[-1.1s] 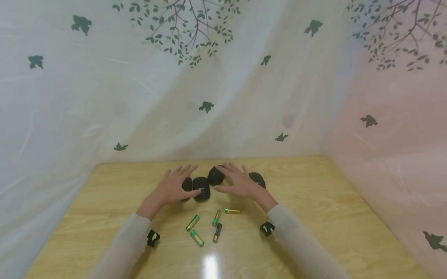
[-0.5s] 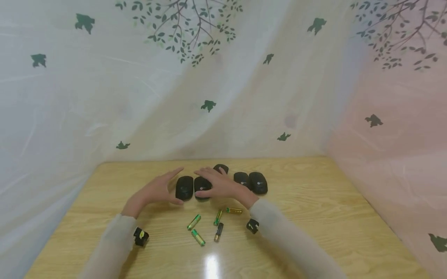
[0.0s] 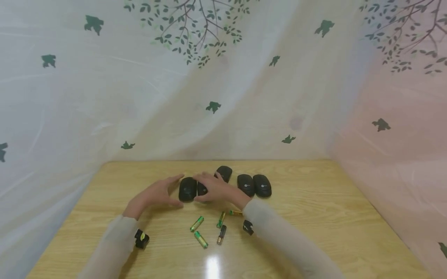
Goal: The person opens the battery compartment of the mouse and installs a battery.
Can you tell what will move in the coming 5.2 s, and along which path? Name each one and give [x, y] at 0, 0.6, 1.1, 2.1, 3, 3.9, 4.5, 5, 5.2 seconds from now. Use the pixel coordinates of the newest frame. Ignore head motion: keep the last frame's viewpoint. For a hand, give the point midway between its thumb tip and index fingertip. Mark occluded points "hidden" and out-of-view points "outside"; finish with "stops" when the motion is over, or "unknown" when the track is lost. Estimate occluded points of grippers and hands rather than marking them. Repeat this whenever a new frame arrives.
black wireless mouse with red sensor light: [187, 189] [187, 189] [186, 190] [190, 170] [213, 167] [215, 170] stops
left hand: [184, 189] [187, 189] [186, 190] [191, 173] [211, 161] [213, 162] [214, 163] stops
right hand: [194, 187] [192, 188] [191, 189] [194, 170] [219, 156] [217, 160] [217, 159] stops

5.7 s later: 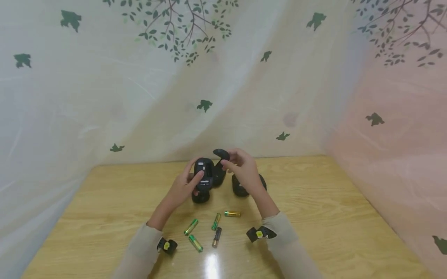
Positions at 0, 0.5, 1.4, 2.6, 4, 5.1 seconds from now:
curved black battery cover: [221, 153] [230, 166] [245, 198] [254, 214] stops
green and gold AA battery: [233, 213] [233, 213] [233, 213] [233, 213] [230, 209] [233, 183]
right hand: [222, 158] [231, 169] [245, 201] [244, 208] [233, 206] [232, 180]

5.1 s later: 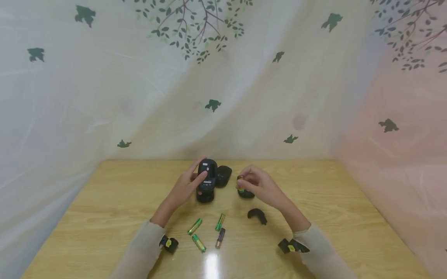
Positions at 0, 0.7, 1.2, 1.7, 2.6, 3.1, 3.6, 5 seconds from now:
black wireless mouse with red sensor light: [207, 175] [210, 177] [213, 179] [219, 181] [220, 183] stops
green and gold AA battery: [240, 184] [242, 181] [233, 177] [229, 175] [228, 177] stops
left hand: [207, 165] [210, 167] [214, 168] [219, 171] [222, 173] stops
right hand: [239, 181] [239, 182] [233, 174] [231, 172] [229, 174] [229, 175] [228, 176] [225, 171]

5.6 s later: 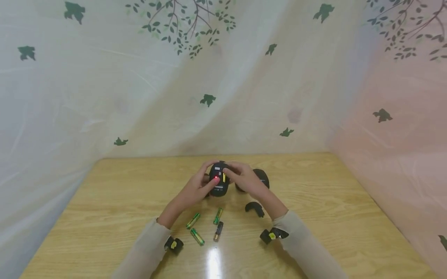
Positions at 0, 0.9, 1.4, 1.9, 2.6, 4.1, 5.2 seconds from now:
black wireless mouse with red sensor light: [219, 179] [211, 173] [211, 173] [211, 173] [210, 172] [214, 166] [210, 164]
curved black battery cover: [255, 207] [255, 207] [254, 208] [251, 209] [240, 209] [215, 152] hidden
green and gold AA battery: [223, 176] [217, 169] [216, 169] [216, 170] [215, 168] hidden hidden
left hand: [219, 171] [212, 164] [212, 164] [212, 164] [211, 163] [212, 159] [208, 156]
right hand: [223, 167] [241, 195] [257, 207] [254, 210] [245, 208] [218, 153] [213, 157]

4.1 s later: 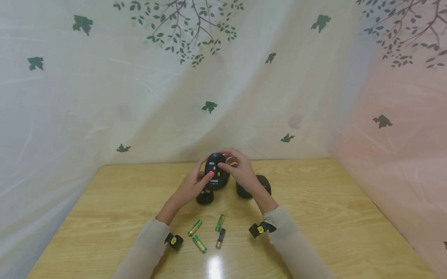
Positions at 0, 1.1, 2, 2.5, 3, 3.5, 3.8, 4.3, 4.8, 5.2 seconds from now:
black wireless mouse with red sensor light: [216, 171] [211, 170] [212, 170] [215, 172] [214, 173] [210, 173] [208, 172] [199, 173] [189, 183] [182, 184]
left hand: [213, 165] [210, 162] [211, 162] [214, 165] [214, 165] [207, 167] [206, 171] [197, 172] [192, 182] [184, 183]
right hand: [219, 158] [215, 163] [215, 164] [217, 162] [217, 165] [214, 175] [212, 175] [203, 175] [194, 183] [186, 185]

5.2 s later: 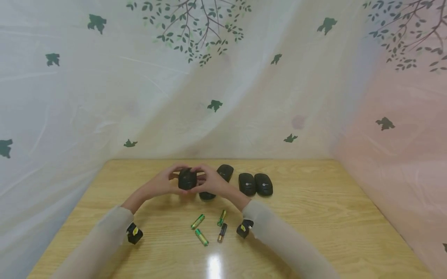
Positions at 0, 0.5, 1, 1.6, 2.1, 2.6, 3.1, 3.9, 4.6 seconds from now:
black wireless mouse with red sensor light: [187, 180] [181, 184] [180, 188] stops
black wireless mouse with white logo: [207, 195] [207, 195] [207, 195] [207, 195] [207, 195] [207, 195] [208, 186] [207, 187] [207, 169]
left hand: [189, 179] [183, 184] [181, 188] [181, 190] [187, 184] [202, 181] [207, 187] [207, 188] [208, 170]
right hand: [191, 181] [185, 186] [184, 188] [184, 189] [191, 185] [206, 184] [210, 188] [209, 188] [209, 170]

